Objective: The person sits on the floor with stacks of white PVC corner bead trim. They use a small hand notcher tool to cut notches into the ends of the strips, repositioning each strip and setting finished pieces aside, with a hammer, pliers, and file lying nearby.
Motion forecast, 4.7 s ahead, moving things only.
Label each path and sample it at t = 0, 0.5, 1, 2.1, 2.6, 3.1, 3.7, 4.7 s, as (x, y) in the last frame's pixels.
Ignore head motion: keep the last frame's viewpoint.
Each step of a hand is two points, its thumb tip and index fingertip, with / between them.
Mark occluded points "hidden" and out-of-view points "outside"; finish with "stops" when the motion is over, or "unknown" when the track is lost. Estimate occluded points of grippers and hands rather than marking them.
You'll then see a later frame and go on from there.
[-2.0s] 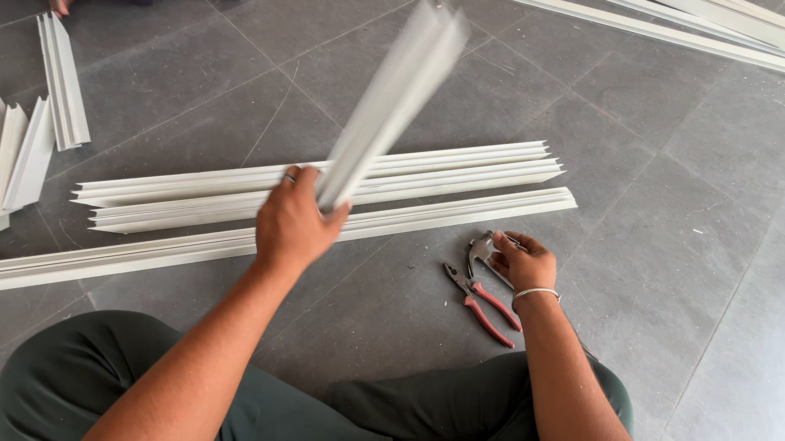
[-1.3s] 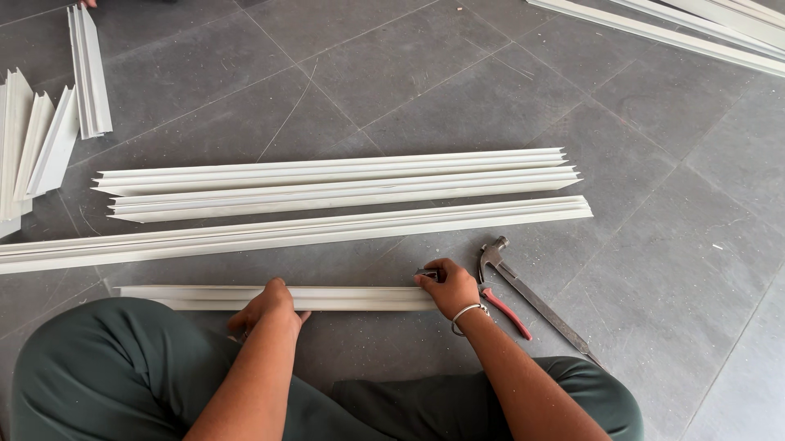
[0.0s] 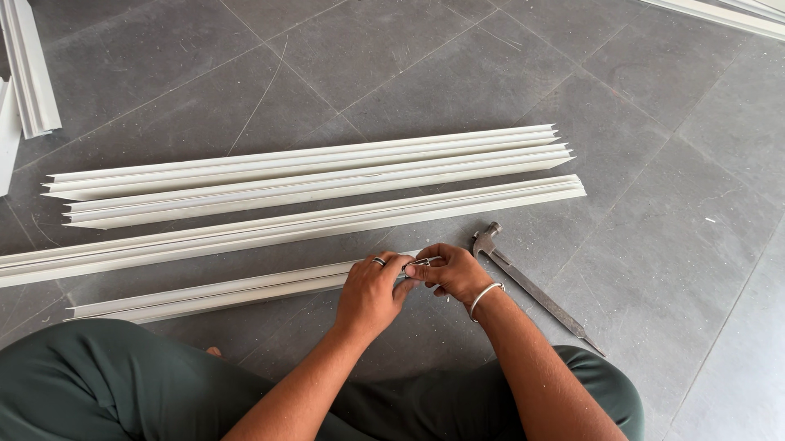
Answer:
claw hammer with metal handle: (525, 283) (525, 283) (525, 283) (522, 285) (525, 248) (497, 289) (493, 289) (504, 255)
left hand: (416, 285)/(407, 258) (406, 276)/(394, 257) (411, 289)/(404, 270) (414, 289)/(407, 270) (418, 289)/(408, 271) (420, 291)/(408, 272) (420, 290)/(409, 271) (408, 265)/(398, 247)
right hand: (406, 268)/(415, 260) (424, 276)/(427, 282) (433, 272)/(432, 280) (487, 268)/(501, 251) (505, 231)/(513, 229) (452, 283)/(462, 273) (449, 283)/(457, 277) (470, 232)/(483, 244)

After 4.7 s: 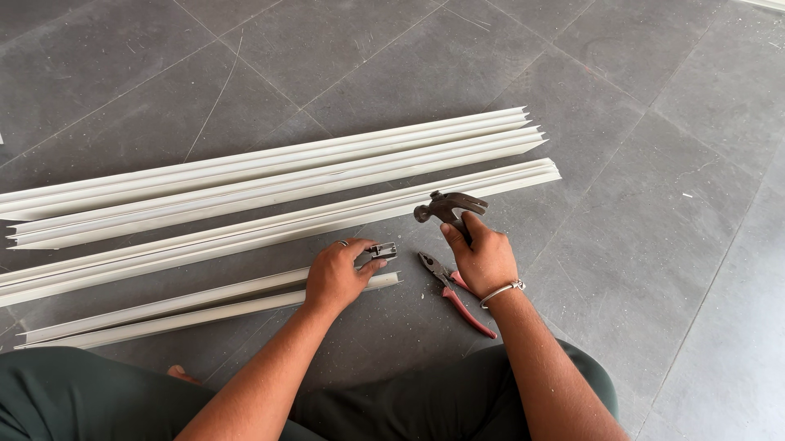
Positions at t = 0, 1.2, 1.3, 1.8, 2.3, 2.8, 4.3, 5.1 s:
short pair of white trim strips: (208, 307) (208, 307) (208, 307) (208, 307) (208, 307) (208, 307) (288, 236) outside
small metal notcher: (380, 252) (382, 253) (382, 253) (383, 254) (385, 254) (369, 237) (348, 259) (348, 259)
claw hammer with metal handle: (476, 249) (469, 249) (469, 248) (463, 255) (459, 262) (520, 279) (467, 270) (467, 270)
left hand: (385, 263)/(374, 245) (385, 265)/(375, 249) (386, 265)/(376, 250) (388, 265)/(376, 251) (390, 264)/(380, 248) (373, 248)/(365, 233) (298, 250)/(292, 215) outside
right hand: (444, 226)/(459, 236) (436, 230)/(451, 238) (435, 230)/(451, 239) (430, 237)/(443, 236) (426, 240)/(437, 235) (483, 253)/(493, 242) (434, 251)/(440, 210) (461, 231)/(471, 198)

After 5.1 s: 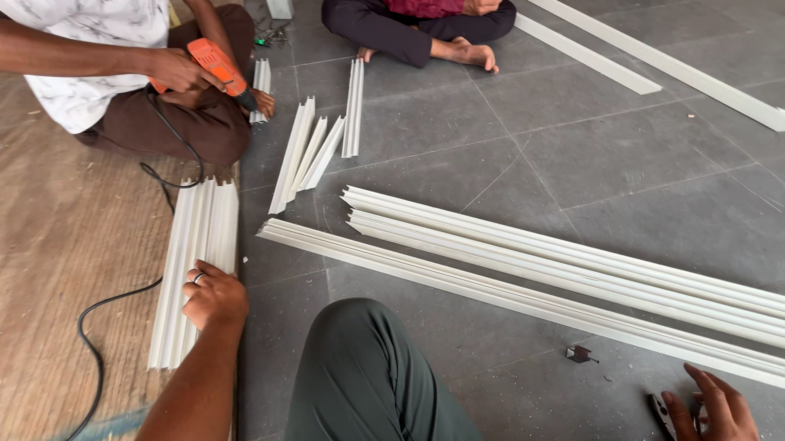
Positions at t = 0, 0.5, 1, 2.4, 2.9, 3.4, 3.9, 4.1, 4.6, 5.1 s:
short pair of white trim strips: (216, 276) (189, 318) stops
long pair of white trim strips: (521, 298) (521, 298) (481, 268) (524, 305) (535, 309) (523, 301) (492, 289) (490, 286) (476, 283) (471, 281)
claw hammer with metal handle: (704, 423) (704, 423) (704, 423) (704, 423) (704, 423) (704, 423) (704, 423) (704, 423) outside outside
red-handled pliers: (669, 429) (669, 429) (669, 429) (669, 429) (669, 429) (669, 429) (669, 429) (665, 434) outside outside
left hand: (229, 272)/(189, 252) (243, 251)/(207, 218) (453, 297)/(456, 260) (481, 309)/(479, 302) (492, 313)/(494, 297) (477, 320)/(499, 296) (476, 314)/(487, 286) (476, 313)/(486, 282) (467, 305)/(482, 270) (451, 305)/(459, 262)
right hand: (663, 386)/(691, 359) (664, 402)/(678, 384) (658, 398)/(673, 387) (588, 369)/(595, 328) (601, 343)/(609, 325) (617, 367)/(621, 332) (604, 360)/(622, 327) (597, 355)/(611, 329) (623, 439)/(646, 396) outside

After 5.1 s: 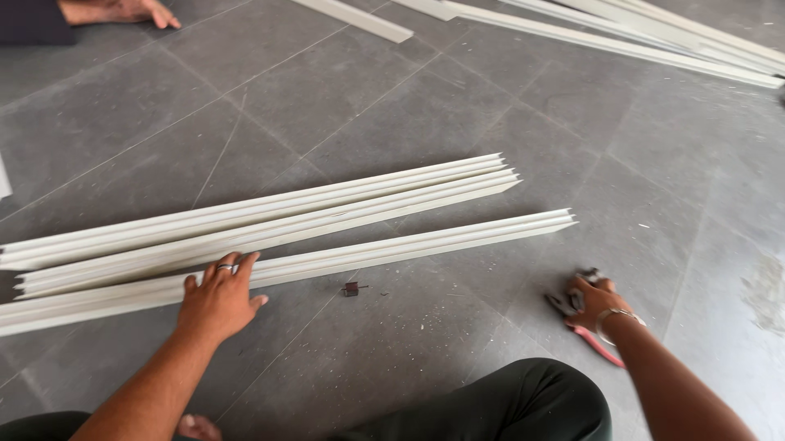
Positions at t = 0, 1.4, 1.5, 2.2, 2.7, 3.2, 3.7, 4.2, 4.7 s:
long pair of white trim strips: (251, 276) (288, 272) (288, 272) (349, 278) (308, 286) (220, 306) (183, 331) (192, 336) (202, 335)
small metal notcher: (352, 289) (352, 289) (352, 289) (539, 310) (519, 321) (557, 316) (516, 347) (476, 351) (474, 352)
claw hammer with metal handle: (626, 325) (684, 412) stops
red-handled pliers: (581, 327) (642, 384) stops
left hand: (262, 300)/(250, 254) outside (348, 421)/(341, 413) (341, 276)/(336, 270) (291, 294)/(295, 268) (242, 318)/(254, 286) (289, 354)/(292, 299) (475, 363)/(462, 341) (477, 363)/(464, 342)
right hand: (565, 325)/(567, 283) (366, 307)/(377, 279) (346, 302)/(360, 265) (531, 312)/(539, 299) (515, 321)/(518, 307) (547, 322)/(550, 304) (514, 355)/(508, 334) (484, 363)/(483, 340) (504, 352)/(504, 346)

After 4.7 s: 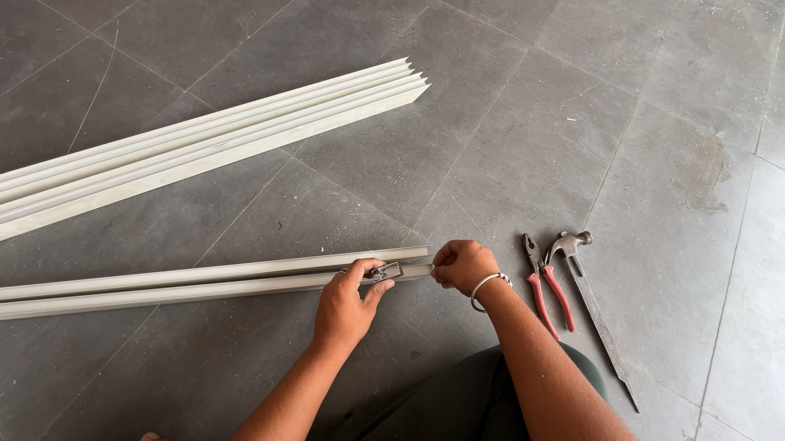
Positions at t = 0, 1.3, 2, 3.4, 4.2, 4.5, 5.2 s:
small metal notcher: (385, 272) (406, 279) (418, 276) (415, 277) (425, 275) stops
red-handled pliers: (543, 278) (543, 278) (543, 278) (543, 278) (543, 278) (538, 277) (505, 231)
left hand: (393, 282)/(379, 264) (420, 288)/(406, 273) (423, 289)/(414, 272) (418, 290)/(410, 270) (426, 286)/(419, 270) stops
right hand: (435, 273)/(437, 267) (407, 275)/(422, 273) (432, 219)/(443, 232) (437, 212)/(445, 220) (527, 272)/(553, 261) (538, 280)/(572, 272) (510, 267)/(504, 239)

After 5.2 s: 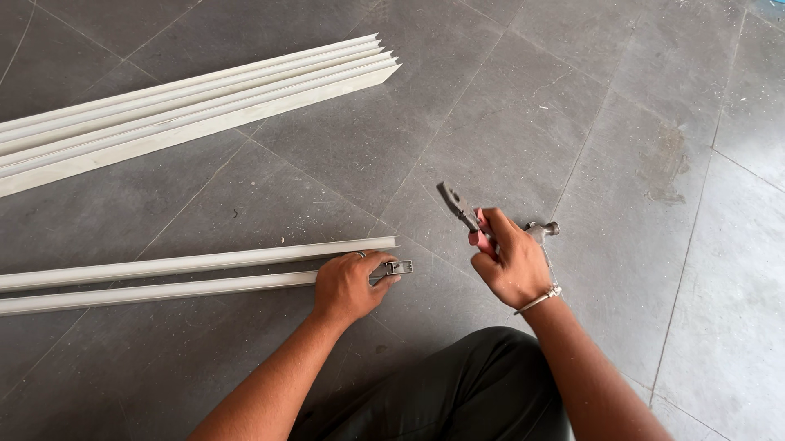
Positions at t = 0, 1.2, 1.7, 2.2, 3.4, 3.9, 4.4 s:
small metal notcher: (397, 267) (392, 256) (381, 242) (380, 242) (394, 242) (403, 226) (381, 239)
red-handled pliers: (476, 227) (481, 201) (462, 196) (458, 193) (458, 212) (449, 227) (447, 226)
left hand: (399, 278)/(392, 263) (398, 269)/(385, 249) (385, 254)/(376, 237) (384, 255)/(373, 239) (391, 254)/(385, 238) (401, 239)/(392, 221) (377, 255)/(367, 239)
right hand: (480, 258)/(475, 230) (452, 223)/(462, 210) (437, 220)/(443, 208) (432, 219)/(439, 207) (444, 228)/(455, 224) (435, 237)/(460, 220) (376, 241)/(375, 232)

